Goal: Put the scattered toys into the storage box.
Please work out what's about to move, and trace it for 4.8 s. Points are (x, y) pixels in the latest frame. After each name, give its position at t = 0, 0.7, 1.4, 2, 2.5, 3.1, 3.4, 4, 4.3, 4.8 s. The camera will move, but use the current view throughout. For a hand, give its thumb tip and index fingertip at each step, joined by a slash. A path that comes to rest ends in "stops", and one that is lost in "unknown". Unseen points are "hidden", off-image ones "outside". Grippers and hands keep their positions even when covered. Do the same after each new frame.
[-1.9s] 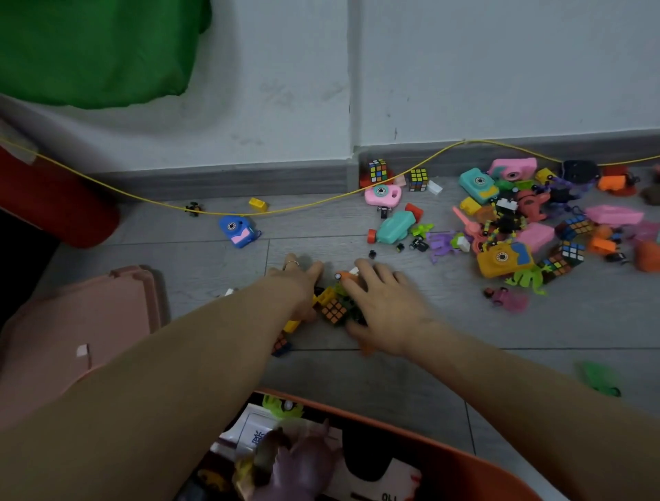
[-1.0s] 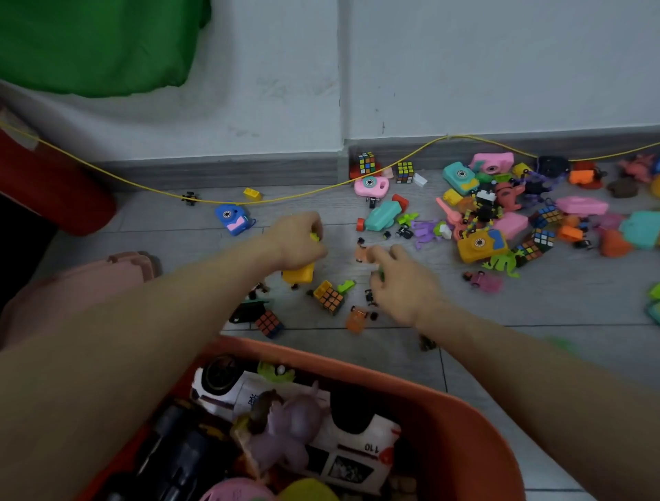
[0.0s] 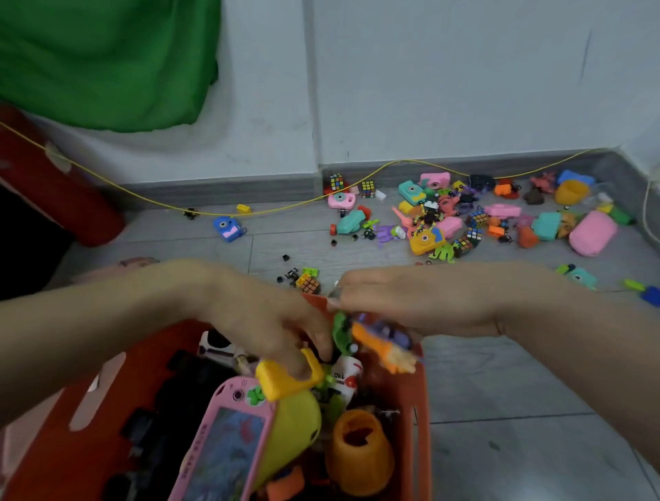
yellow toy camera with blue trim: (288, 377) (323, 385) stops
handful of small orange and black toys: (382, 346) (376, 366) hidden hidden hidden hidden hidden hidden hidden hidden
translucent green toy car: (490, 314) (490, 314) (458, 306) (414, 275) (408, 273) (402, 271) (408, 258) (396, 335) (375, 362) (375, 362)
lime green toy frog: (443, 252) (443, 252) (443, 252) (443, 252) (399, 247) (403, 250) (403, 242) (353, 337) hidden hidden
small black toy car: (388, 314) (388, 314) (394, 315) (349, 285) (344, 288) (342, 272) (341, 264) (288, 314) (277, 371) (277, 371)
left hand: (311, 378)/(333, 366) (433, 285)/(430, 267) (399, 317)/(407, 302) (352, 272)/(346, 269) (357, 290)/(349, 268) (346, 282)/(346, 268) (350, 271)/(346, 262) (292, 341)/(299, 334) (293, 345)/(278, 337) (308, 289)/(305, 247)
right hand: (333, 291)/(333, 316) (480, 308)/(501, 292) (459, 304)/(466, 297) (408, 270)/(418, 253) (391, 267)/(395, 255) (397, 259)/(407, 259) (396, 246)/(408, 252) (354, 328)/(361, 334) (338, 303)/(349, 318) (352, 304)/(345, 279)

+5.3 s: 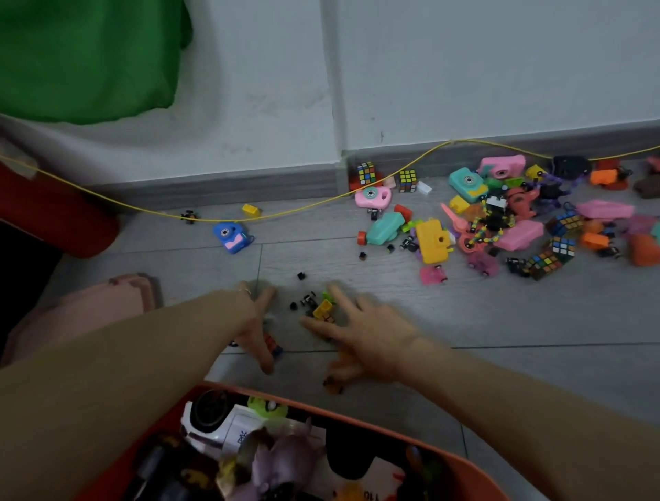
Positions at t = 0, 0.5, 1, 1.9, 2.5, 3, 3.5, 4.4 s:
mini puzzle cube with black and white pieces: (271, 345) (271, 328) (270, 328) (289, 314) (310, 283) (273, 323) outside outside
mini puzzle cube with orange car and bricks: (324, 312) (332, 314) (322, 313) (334, 302) (386, 261) (425, 360) outside outside
left hand: (273, 371)/(273, 280) (269, 351)/(268, 284) (279, 348)/(257, 292) (312, 336)/(291, 293) (317, 300)/(308, 285) (262, 462)/(270, 400) (348, 424)/(340, 408) (443, 289)/(443, 220)
right hand: (326, 371)/(299, 310) (321, 350)/(312, 311) (311, 359)/(289, 308) (323, 312)/(323, 298) (372, 270)/(373, 261) outside (433, 367)/(418, 371) (475, 262)/(503, 209)

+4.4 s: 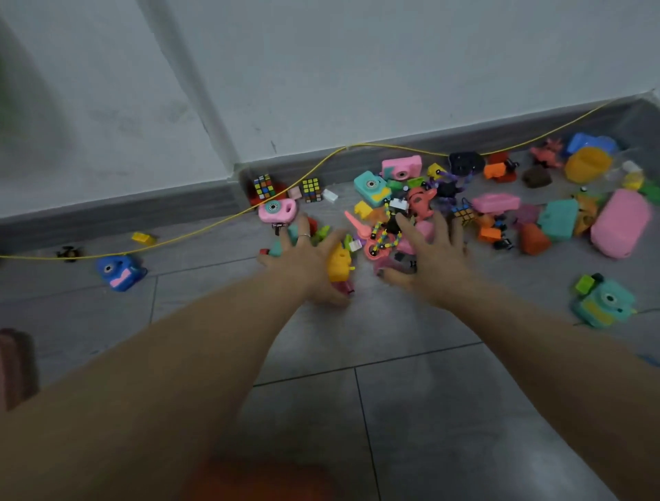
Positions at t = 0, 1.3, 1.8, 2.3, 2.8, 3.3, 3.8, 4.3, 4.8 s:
yellow toy camera with blue top: (339, 262) (299, 280) (263, 375) outside stops
teal toy camera: (283, 242) hidden hidden outside stops
purple toy frog: hidden (306, 299) (238, 391) outside stops
pink toy camera: (418, 236) (386, 277) (357, 366) outside stops
red square block: hidden hidden hidden hidden (294, 295) (294, 295) (289, 293) (288, 298) (299, 307)
tiny black pieces: hidden hidden hidden hidden hidden (207, 341) (207, 341) (212, 340) (217, 354)
left hand: (349, 302)/(345, 229) (301, 329)/(291, 301) unknown
right hand: (377, 269)/(401, 211) (354, 291)/(368, 269) unknown

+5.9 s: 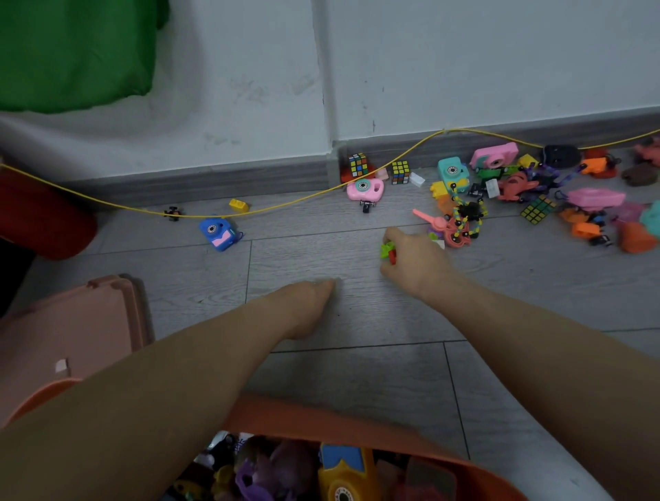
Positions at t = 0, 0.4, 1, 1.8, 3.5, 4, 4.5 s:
red square block: (393, 256) (394, 234) hidden hidden hidden hidden hidden
tiny black pieces: (311, 286) (312, 270) hidden hidden hidden hidden hidden
lime green flower piece: (387, 250) (377, 231) outside stops
bead string and pink toy scissors: (460, 222) (460, 222) (460, 222) (460, 222) (455, 230) (310, 293) outside
pink toy camera with cube and purple figure: (595, 198) (595, 198) (595, 198) (595, 198) (538, 239) (558, 198) outside
left hand: (316, 304)/(326, 282) (322, 260)/(318, 261) outside (491, 280)/(476, 193) (462, 247)/(468, 219) (349, 340)/(365, 276) outside/(230, 411)
right hand: (386, 260)/(387, 242) (377, 249)/(372, 230) outside (545, 267)/(585, 209) (523, 246)/(545, 227) (508, 217)/(543, 178) outside

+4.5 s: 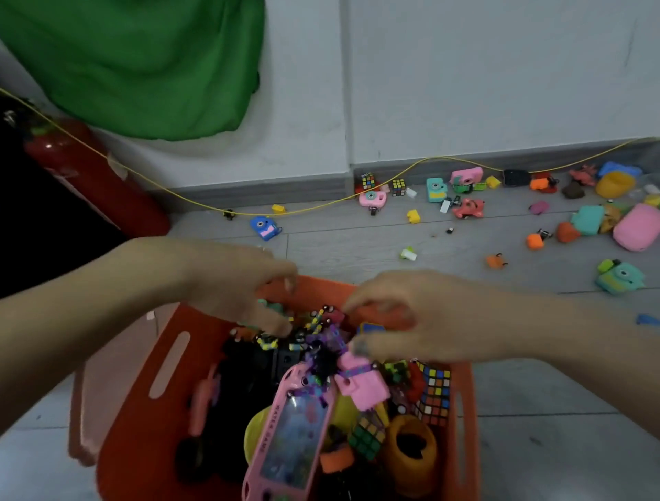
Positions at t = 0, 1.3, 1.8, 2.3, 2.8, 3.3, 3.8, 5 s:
small blue toy: (648, 320) hidden outside hidden hidden hidden hidden hidden
teal and yellow toy camera: (620, 277) (620, 277) (620, 277) (620, 277) (620, 277) (619, 274) (612, 264) (593, 255)
left hand: (289, 321)/(301, 287) (571, 286)/(555, 269) (478, 311)/(470, 287) (506, 280)/(501, 281) (512, 265)/(490, 250) (544, 254)/(526, 259) (551, 246)/(526, 231) (576, 243)/(568, 225)
right hand: (350, 352)/(336, 309) (653, 331)/(646, 303) (645, 326)/(649, 314) (630, 308)/(634, 304) (643, 271)/(647, 278) (603, 269)/(629, 255) (597, 262)/(604, 251) (590, 251)/(600, 245)

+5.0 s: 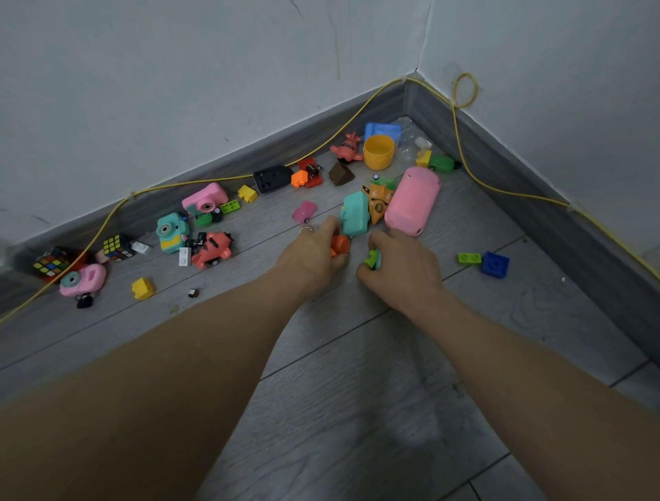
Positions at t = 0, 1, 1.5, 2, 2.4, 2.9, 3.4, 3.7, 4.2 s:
small dark orange cup: (339, 245) (232, 278) outside outside hidden hidden hidden hidden hidden
teal and yellow toy camera: (374, 258) (296, 287) hidden outside hidden hidden hidden hidden hidden
blue and lime building bricks: (493, 264) (493, 264) (493, 264) (493, 264) (493, 264) (499, 259) (459, 226) (437, 209) (382, 237)
pink oval case: (412, 200) (412, 200) (412, 200) (412, 200) (412, 200) (412, 200) (412, 200) (409, 211) (353, 242)
left hand: (347, 253)/(336, 230) (247, 292)/(225, 266) unknown
right hand: (361, 262)/(373, 247) (267, 260)/(277, 259) unknown

